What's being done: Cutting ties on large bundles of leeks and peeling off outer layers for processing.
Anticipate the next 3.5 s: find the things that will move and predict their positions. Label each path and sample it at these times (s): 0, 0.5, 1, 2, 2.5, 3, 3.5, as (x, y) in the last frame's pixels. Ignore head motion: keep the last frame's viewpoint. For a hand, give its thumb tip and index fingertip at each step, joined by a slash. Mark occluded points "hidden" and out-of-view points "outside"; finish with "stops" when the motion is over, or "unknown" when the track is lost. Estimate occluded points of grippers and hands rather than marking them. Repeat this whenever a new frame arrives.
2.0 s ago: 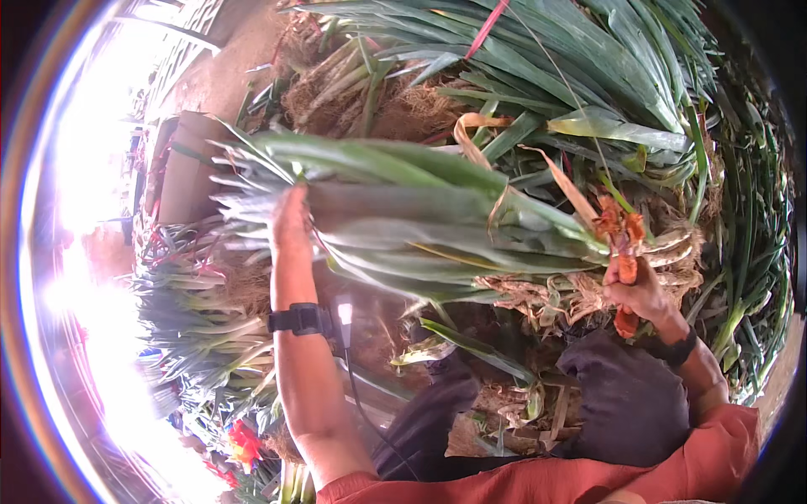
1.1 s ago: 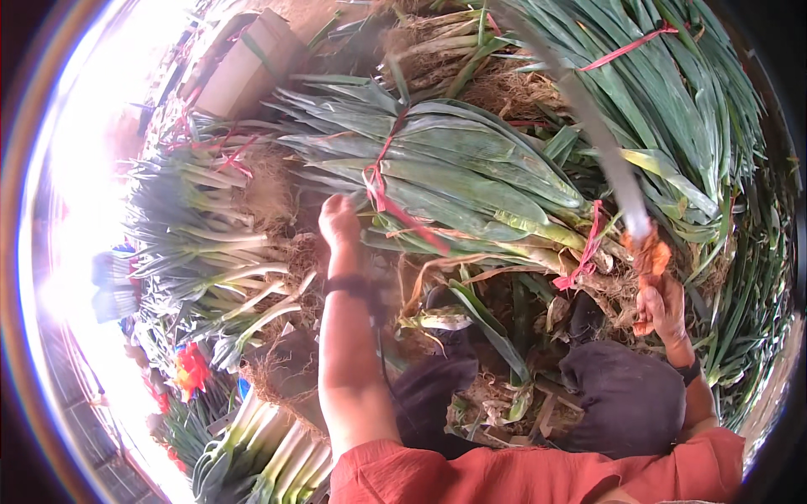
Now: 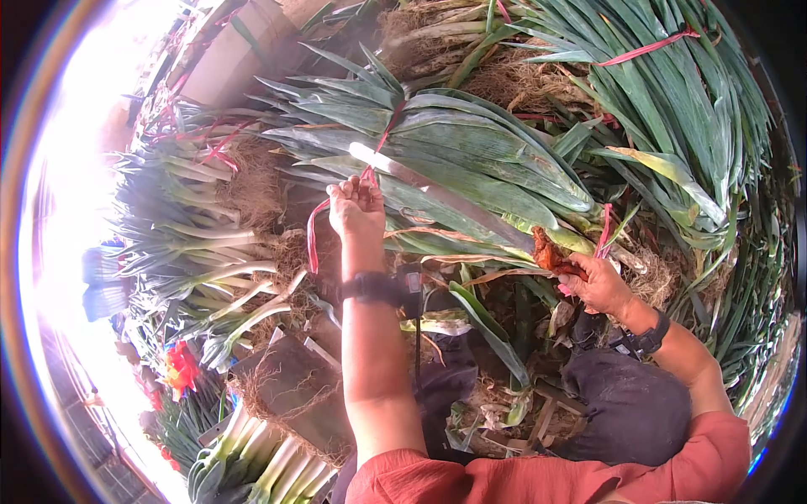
long knife with orange-wrapped handle: (477, 214) (476, 217) (448, 218) (644, 260) (638, 243) (601, 195) (591, 188)
red plastic ties: (347, 189) (348, 190) (343, 216) (535, 252) (524, 250) (499, 276) (532, 263)
left hand: (327, 187)/(347, 187) (330, 185)/(348, 186) (355, 190)/(374, 194) (578, 272)/(563, 267) (559, 250)/(557, 255) (542, 295)/(533, 294) (566, 285)/(565, 286)
right hand: (563, 279)/(563, 271) (567, 283)/(569, 266) (522, 268)/(528, 259) (653, 358)/(655, 347) (645, 336)/(644, 331) (608, 279)/(615, 273) (599, 270)/(612, 260)

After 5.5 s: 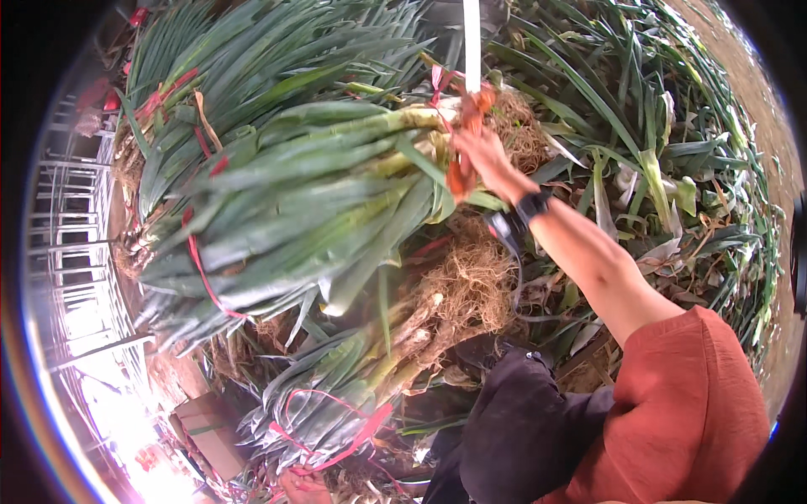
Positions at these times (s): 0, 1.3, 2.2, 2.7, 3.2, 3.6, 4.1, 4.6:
long knife with orange-wrapped handle: (473, 63) (508, 259) (384, 300) (377, 351) (368, 355) (374, 359) (310, 368) (324, 380)
large bundle of leeks: (334, 195) (336, 299) stops
red plastic ties: (347, 441) (500, 291) (324, 473) (335, 392) (345, 431) (352, 427) (330, 488) outside
left hand: (285, 473)/(295, 472) (489, 268)/(495, 276) (291, 485)/(300, 480) (307, 407)/(310, 402) (309, 456)/(311, 443) (323, 447)/(326, 440) outside unknown
right hand: (454, 134)/(455, 137) (591, 290)/(600, 280) (511, 317)/(510, 299) (495, 349)/(495, 331) (467, 352)/(472, 335) (467, 351)/(470, 335) (391, 368)/(396, 349) outside

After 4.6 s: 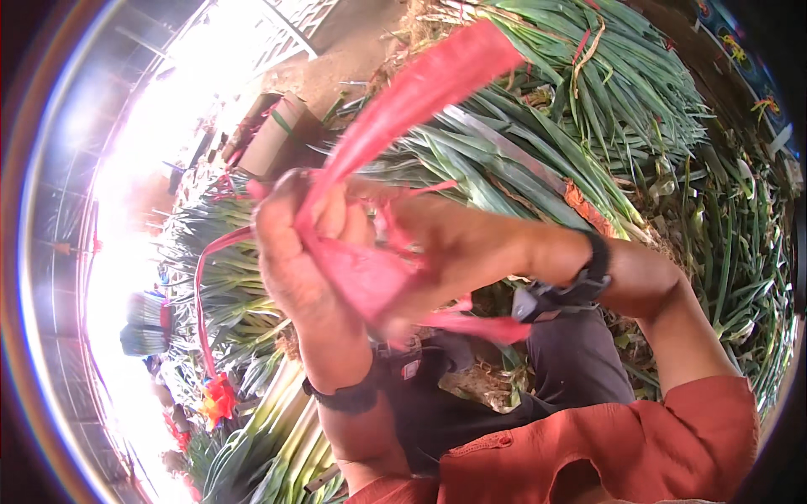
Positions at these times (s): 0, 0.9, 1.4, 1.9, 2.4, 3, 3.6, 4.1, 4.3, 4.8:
red plastic ties: (359, 239) (351, 161) (430, 246) (422, 187) (452, 271) (389, 250) (461, 287) (413, 253) (393, 242) (469, 251)
left hand: (261, 184)/(290, 213) (332, 259)/(416, 204) (453, 262)/(450, 247) (472, 261)/(470, 259) (459, 253)/(465, 234) (389, 236)/(399, 223) (473, 285)/(483, 281) (404, 242)/(417, 239) (378, 229)/(395, 223) (485, 266)/(493, 260)
right hand: (390, 309)/(354, 190) (260, 44)/(291, 71) (452, 202)/(447, 203) (478, 188)/(492, 190) (476, 246)/(472, 236) (435, 283)/(447, 213) (465, 263)/(460, 245) (436, 261)/(433, 239) (426, 277)/(423, 264) (465, 244)/(461, 231)

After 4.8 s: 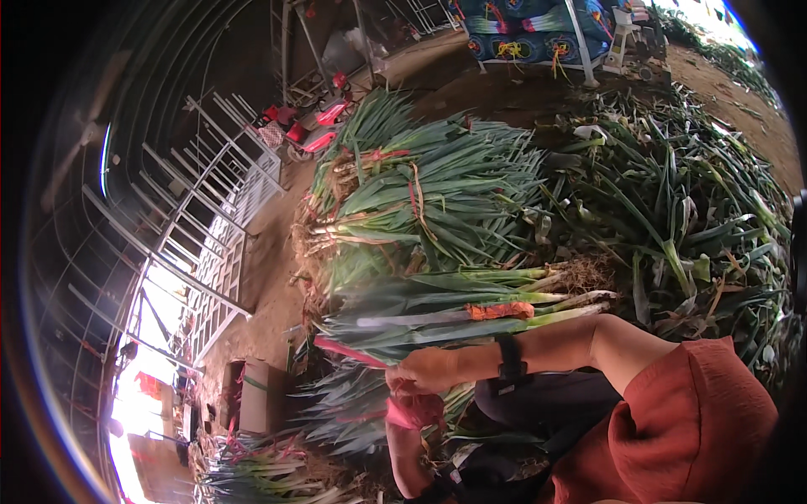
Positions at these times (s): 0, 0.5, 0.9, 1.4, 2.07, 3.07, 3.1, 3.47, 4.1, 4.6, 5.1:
red plastic ties: (406, 397) (374, 416) (379, 397) (447, 335) (470, 337) (504, 332) (509, 339) (380, 385) hidden hidden hidden
left hand: (419, 398)/(428, 392) (367, 408)/(377, 401) (377, 404)/(374, 393) (320, 434)/(307, 418) (200, 500)/(130, 461) (336, 440)/(318, 433) (362, 429)/(352, 418) (398, 418)/(384, 409) (400, 419)/(392, 413) (411, 412)/(405, 404) (427, 387)/(422, 384)
right hand: (398, 395)/(395, 389) (393, 415)/(397, 397) (391, 402)/(399, 395) (454, 337)/(473, 345) (486, 335)/(476, 316) (505, 332)/(518, 327) (510, 335)/(524, 328) (363, 371)/(381, 363) (410, 364)/(419, 365) (571, 158)/(587, 154) (509, 304)/(501, 287)

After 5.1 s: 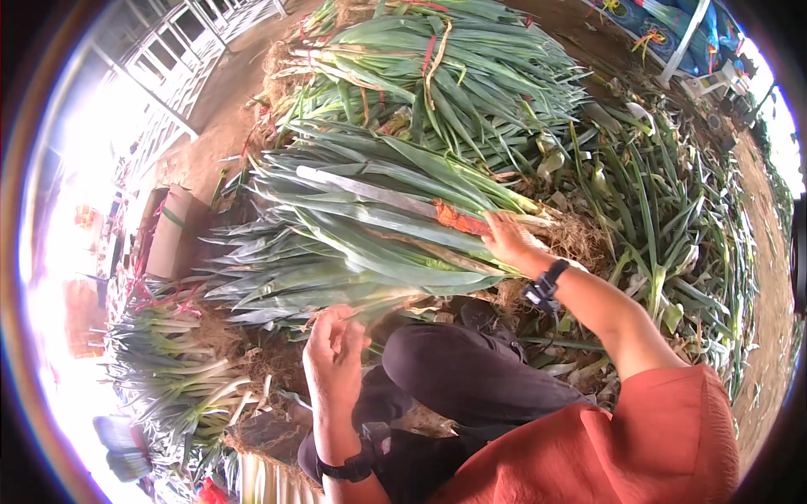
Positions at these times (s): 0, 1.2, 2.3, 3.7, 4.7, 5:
long knife with orange-wrapped handle: (406, 203) (399, 138) stops
single leek: hidden hidden (272, 282) (253, 308) (247, 329) (262, 321)
left hand: (356, 322)/(350, 313) (366, 338)/(357, 331) (278, 295)/(303, 268) (265, 295)/(272, 274) (208, 327)/(206, 320) (250, 316)/(232, 274)
right hand: (484, 237)/(486, 213) (508, 247)/(519, 224) (352, 275)/(358, 287) (313, 310)/(305, 278) (648, 234)/(657, 244) (456, 260)/(449, 242)

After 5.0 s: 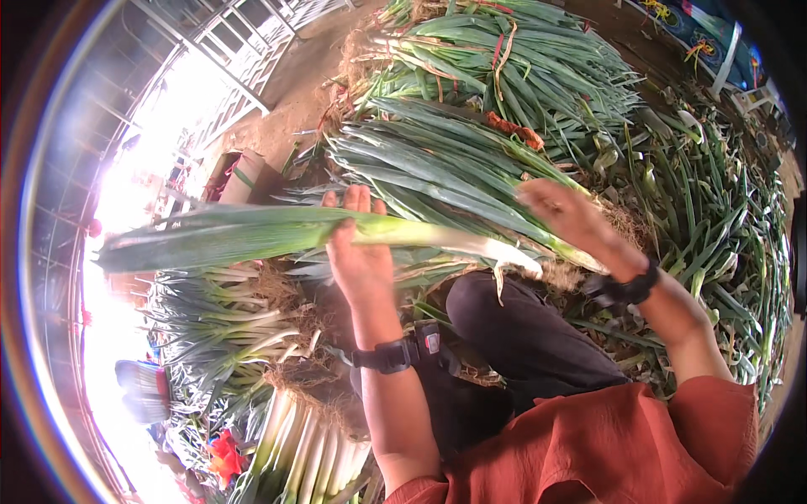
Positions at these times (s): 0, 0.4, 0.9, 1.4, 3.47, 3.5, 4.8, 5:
single leek: (353, 231) (361, 216) (386, 221) (365, 253) (375, 258) (380, 256) (372, 237) (370, 249)
outer leek leaf: hidden (307, 183) (413, 181) (582, 193) hidden hidden hidden hidden
left hand: (348, 218)/(331, 192) (370, 202)/(373, 183) (388, 194)/(377, 199) (327, 226)/(308, 236) (318, 229)/(322, 240) (322, 227)/(325, 238) (318, 213)/(319, 223) (321, 220)/(322, 229)
right hand: (528, 203)/(522, 189) (401, 221)/(402, 218) (458, 232)/(459, 230) (610, 212)/(604, 213) (527, 280)/(526, 270) (536, 282)/(535, 272) (574, 275)/(585, 285) (628, 264)/(632, 283)

